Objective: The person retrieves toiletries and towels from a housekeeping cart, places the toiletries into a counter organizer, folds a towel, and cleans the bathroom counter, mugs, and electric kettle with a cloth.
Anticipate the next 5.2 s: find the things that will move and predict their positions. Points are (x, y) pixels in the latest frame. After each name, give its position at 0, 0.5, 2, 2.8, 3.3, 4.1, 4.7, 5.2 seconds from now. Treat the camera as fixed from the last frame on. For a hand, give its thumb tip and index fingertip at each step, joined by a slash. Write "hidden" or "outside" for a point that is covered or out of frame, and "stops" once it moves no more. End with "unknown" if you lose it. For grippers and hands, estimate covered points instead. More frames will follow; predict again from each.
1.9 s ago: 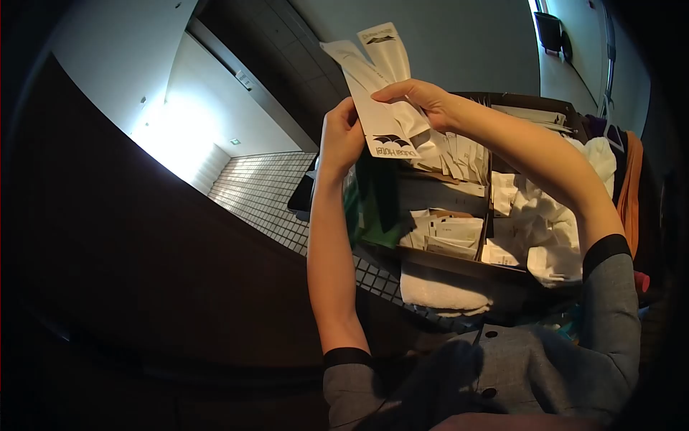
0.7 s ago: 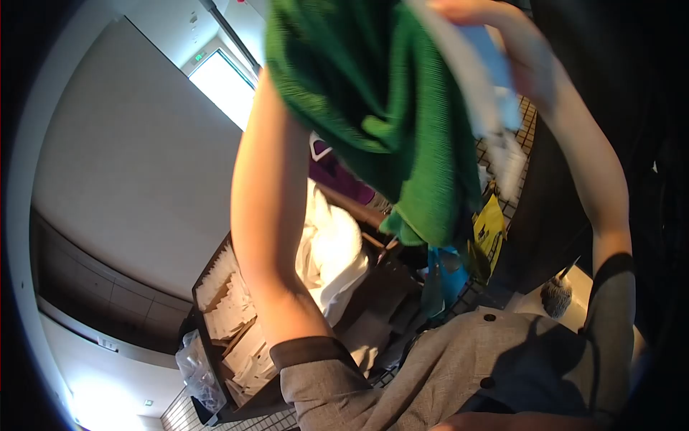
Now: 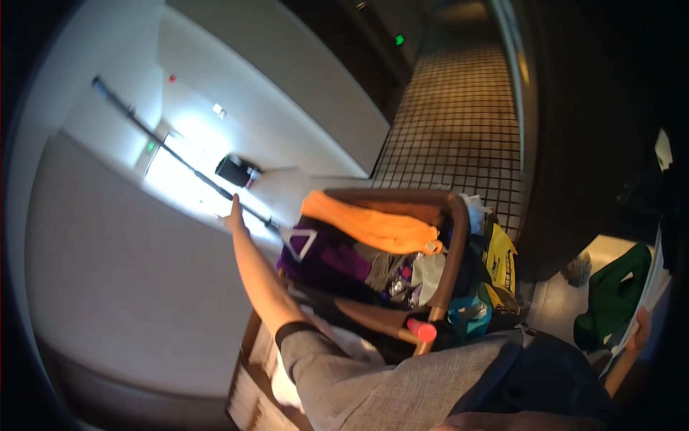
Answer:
white toiletry packets: (644, 302) (637, 284) hidden hidden hidden hidden hidden hidden
green cloth: (614, 296) (597, 283) hidden hidden hidden hidden hidden hidden
flat mop with metal handle: (228, 197) (227, 192) hidden (657, 247) hidden hidden hidden hidden
left hand: (236, 195)/(224, 208) (208, 180)/(212, 187) unknown

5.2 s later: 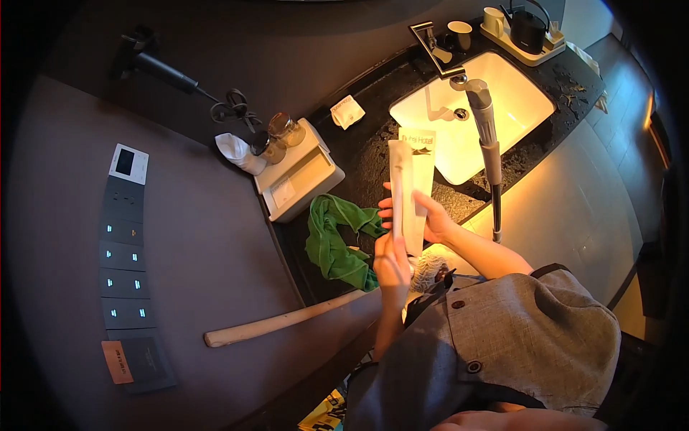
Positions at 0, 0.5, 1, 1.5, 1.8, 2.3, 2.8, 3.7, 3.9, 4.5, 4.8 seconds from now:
white toiletry packets: (409, 196) (394, 210) (376, 246) (363, 235) (387, 231) (393, 230) (337, 202) (301, 178) (303, 179) (299, 183) (299, 183)
green cloth: (340, 239) (340, 239) (340, 239) (340, 239) (340, 239) (340, 239) (340, 239) (340, 239) (340, 239) (348, 182) (364, 162)
flat mop with metal handle: (495, 194) (495, 194) (495, 194) (495, 194) (495, 194) (495, 194) (495, 194) (597, 184) (591, 169) (568, 133) (568, 130)
left hand: (401, 236)/(393, 226) (401, 230)/(391, 220) (362, 254)/(363, 243) (356, 245)/(352, 236) (379, 235)/(375, 222) (387, 240)/(378, 220) (327, 215)/(328, 191) (301, 188)/(303, 170) (303, 184)/(301, 170) (352, 230)/(319, 229) (359, 224)/(333, 214)
right hand: (418, 185)/(387, 188) (405, 204)/(392, 200) (400, 261)/(410, 279) (415, 179)/(401, 178) (394, 201)/(377, 210) (385, 208)/(380, 202) (367, 196)/(365, 185) (620, 144)/(623, 130) (608, 133)/(610, 121) (558, 104)/(581, 99) (517, 105)/(522, 91)

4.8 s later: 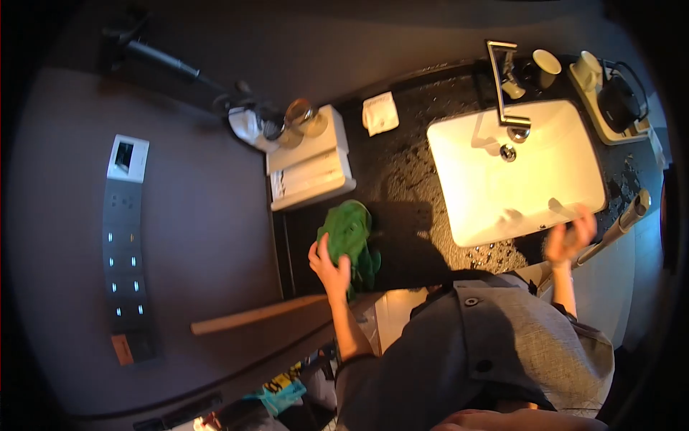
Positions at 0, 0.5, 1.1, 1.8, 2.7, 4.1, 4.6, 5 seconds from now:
green cloth: (349, 241) (379, 188) (455, 89) (457, 66) (445, 234) (398, 210) (394, 218) (405, 207)
small white soap dish: (380, 113) (375, 112) (508, 208) (501, 186) (395, 136) (374, 121) stops
left hand: (346, 254)/(324, 237) (403, 199)/(386, 184) (476, 100)/(470, 83) (480, 75)/(486, 69) (443, 254)/(453, 238) (355, 295)/(355, 287) (340, 395)/(343, 389) (293, 430)/(292, 426)
right hand: (562, 221)/(576, 215) (363, 125)/(378, 86) (503, 224)/(516, 187) (495, 202)/(504, 159) (388, 151)/(398, 119) (396, 203)/(382, 183) (383, 213)/(374, 191) (349, 301)/(352, 294)

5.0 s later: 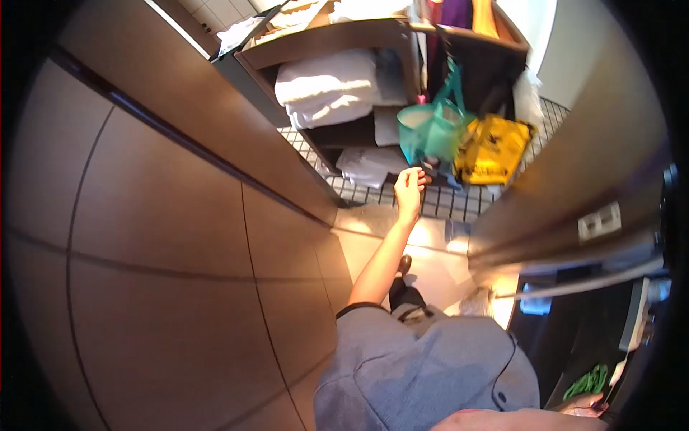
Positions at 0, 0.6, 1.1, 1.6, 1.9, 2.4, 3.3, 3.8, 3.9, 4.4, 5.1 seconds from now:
rolled white hand towel: hidden hidden hidden hidden (505, 251) (592, 329) (604, 318) (605, 324) (608, 325) hidden hidden
left hand: (414, 171)/(419, 170) (418, 74)/(414, 70) (460, 75)/(455, 69) (488, 132)/(491, 126) (504, 215)/(512, 220) (590, 310)/(585, 319) (577, 339)/(593, 317) (579, 329)/(593, 304) (586, 336)/(607, 309) (532, 311)/(534, 295) (477, 210)/(476, 208)
right hand: (604, 388)/(608, 397) (526, 365)/(536, 367) (436, 364)/(439, 366) (484, 288)/(488, 286) (507, 252)/(511, 244) (618, 345)/(612, 340) (607, 333)/(612, 329) (602, 340)/(621, 330) (608, 331)/(621, 325) unknown

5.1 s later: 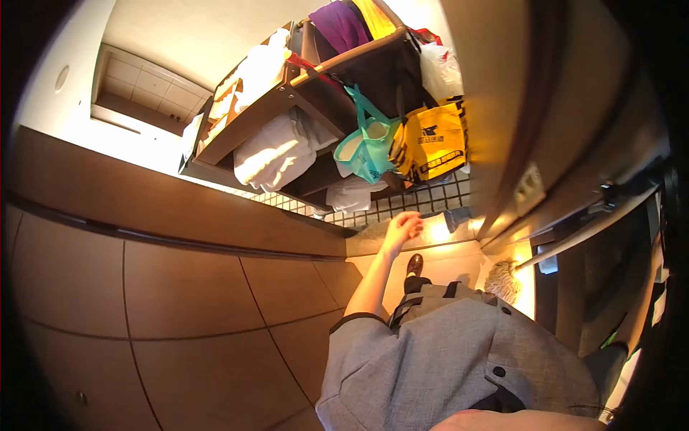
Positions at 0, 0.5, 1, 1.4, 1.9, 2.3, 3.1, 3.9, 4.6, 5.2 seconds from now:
folded white towel: hidden hidden hidden hidden (338, 178) (343, 200) (487, 346) (589, 338) (590, 346) (585, 340)
left hand: (417, 218)/(419, 214) (330, 153)/(329, 147) (347, 170)/(342, 168) (347, 167)/(343, 169) (327, 184)/(333, 178) (320, 213)/(338, 205) (447, 287)/(464, 284) (588, 288)/(595, 280) (597, 285)/(608, 272) (598, 273)/(596, 270)

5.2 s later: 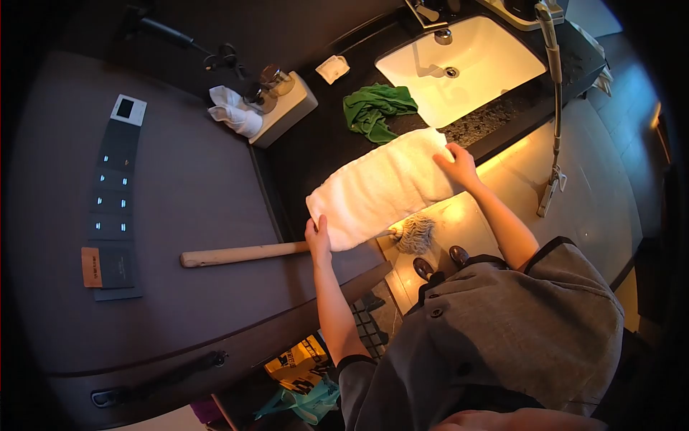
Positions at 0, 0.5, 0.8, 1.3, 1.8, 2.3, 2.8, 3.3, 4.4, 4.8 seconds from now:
folded white towel: (382, 189) (363, 171) (365, 171) (365, 170) (370, 177) (371, 179) (355, 184) (347, 193) (387, 247) (439, 249)
left hand: (321, 216)/(322, 215) (311, 206)/(304, 210) (313, 206)/(307, 209) (316, 208)/(308, 210) (313, 213)/(312, 222) (375, 191)/(353, 172) (326, 201)/(305, 195) (322, 211)/(317, 211) (369, 277)/(370, 255) (423, 264)/(430, 262)
right hand: (435, 158)/(445, 148) (418, 137)/(423, 127) (413, 136)/(426, 122) (414, 134)/(420, 123) (427, 128)/(434, 127) (421, 148)/(440, 136) (386, 163)/(379, 126) (347, 154)/(352, 164) (400, 235)/(398, 229) (449, 241)/(449, 229)

